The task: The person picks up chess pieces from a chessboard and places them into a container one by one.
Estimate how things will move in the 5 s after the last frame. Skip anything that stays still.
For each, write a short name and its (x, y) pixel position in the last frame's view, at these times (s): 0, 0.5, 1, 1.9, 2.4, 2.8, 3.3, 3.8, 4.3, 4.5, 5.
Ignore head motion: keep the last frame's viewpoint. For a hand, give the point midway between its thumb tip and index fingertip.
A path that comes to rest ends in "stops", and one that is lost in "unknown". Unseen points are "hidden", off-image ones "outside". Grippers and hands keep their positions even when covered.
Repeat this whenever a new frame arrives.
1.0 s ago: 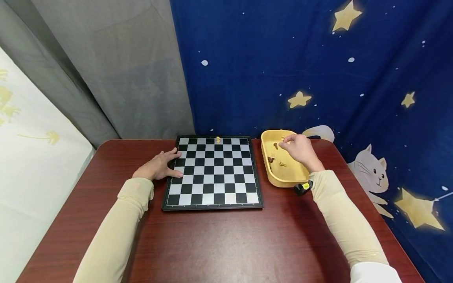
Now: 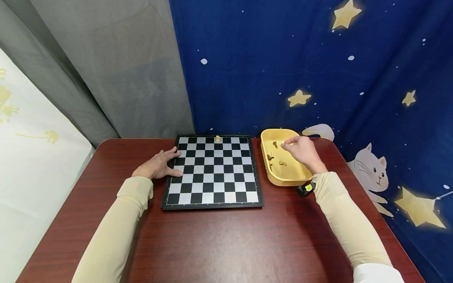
right hand: (280, 145) (272, 141) (257, 139) (234, 135) (227, 135) (225, 135) (220, 136) (214, 136) stops

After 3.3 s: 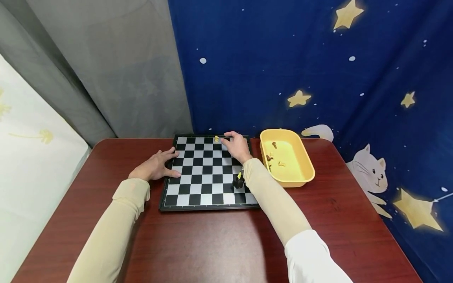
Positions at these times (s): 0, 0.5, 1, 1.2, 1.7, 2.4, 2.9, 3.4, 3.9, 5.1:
gold chess piece with wide base: (217, 139) (216, 138) (216, 138) (217, 138) (217, 138) (217, 138) (217, 138) (217, 138) (216, 136) (222, 131)

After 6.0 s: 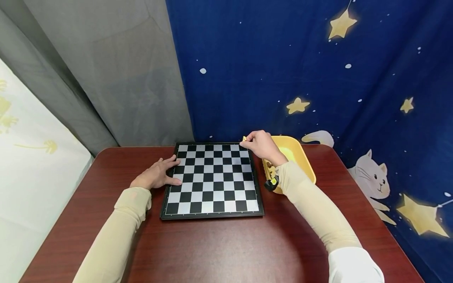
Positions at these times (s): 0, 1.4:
gold chess piece with wide base: (244, 139) (281, 145)
right hand: (239, 145) (277, 150)

